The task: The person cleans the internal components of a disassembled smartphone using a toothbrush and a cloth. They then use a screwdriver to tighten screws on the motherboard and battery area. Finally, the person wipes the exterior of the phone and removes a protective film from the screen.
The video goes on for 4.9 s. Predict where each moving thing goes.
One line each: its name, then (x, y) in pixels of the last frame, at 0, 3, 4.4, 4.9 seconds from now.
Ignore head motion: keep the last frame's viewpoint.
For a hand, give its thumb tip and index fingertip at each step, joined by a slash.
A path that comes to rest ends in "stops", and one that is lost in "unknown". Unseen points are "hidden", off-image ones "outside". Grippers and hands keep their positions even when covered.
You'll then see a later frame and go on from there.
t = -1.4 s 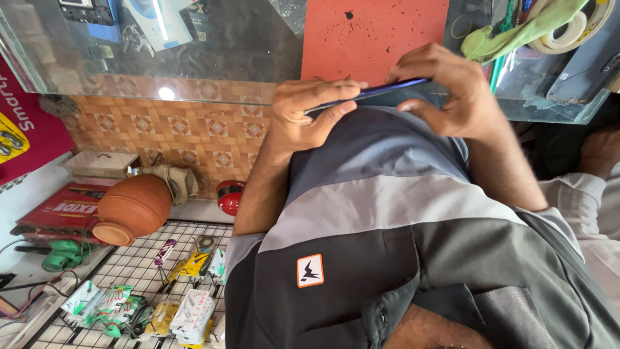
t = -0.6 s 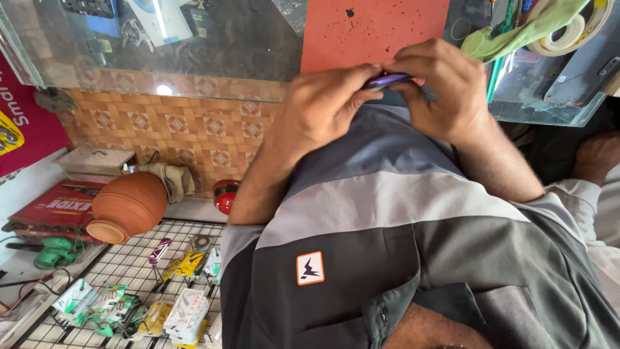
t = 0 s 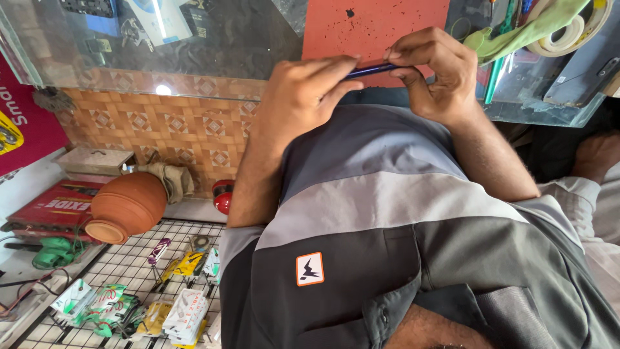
blue smartphone with cracked screen: (373, 70) (374, 55) stops
small SIM tray: hidden outside (410, 14) outside
left hand: (354, 86)/(354, 62) outside (399, 24)/(404, 5) (347, 6)/outside
right hand: (390, 65)/(402, 58) outside (419, 14)/(426, 9) unknown

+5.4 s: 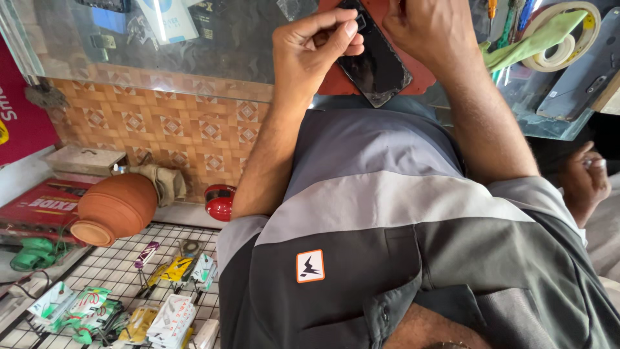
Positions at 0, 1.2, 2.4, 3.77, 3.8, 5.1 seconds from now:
blue smartphone with cracked screen: (372, 60) (372, 60) (434, 57) (449, 49) (448, 49) (442, 47)
small SIM tray: (360, 21) (392, 39) (358, 7) (411, 26) stops
left hand: (351, 26)/(353, 12) (383, 45)/(391, 29) (352, 16)/(355, 2) (404, 33)/(404, 13) stops

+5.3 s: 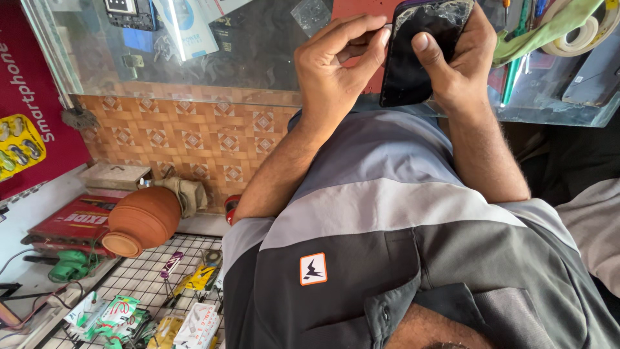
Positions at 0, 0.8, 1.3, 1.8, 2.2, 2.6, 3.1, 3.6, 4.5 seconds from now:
blue smartphone with cracked screen: (419, 52) (402, 88) (385, 98) (388, 36) (368, 18) (369, 43) (369, 43) (378, 58) (288, 34)
red work mat: (376, 10) (376, 10) (376, 10) (376, 10) (376, 10) (376, 10) (376, 10) (376, 10) (418, 33)
small SIM tray: (389, 27) (380, 71) hidden hidden hidden hidden hidden hidden hidden
left hand: (386, 35)/(383, 15) (389, 85)/(405, 25) (358, 75)/(380, 50) (295, 129)/(302, 131) (320, 119)/(326, 115) (319, 102)/(326, 99) (289, 145)/(286, 145) (394, 65)/outside outside
right hand: (420, 39)/(432, 13) (407, 61)/(389, 45) (381, 77)/(367, 67) (378, 10)/outside (356, 50)/outside (387, 98)/(402, 65) (400, 120)/(408, 115) (455, 164)/(438, 156) (422, 70)/(455, 67)

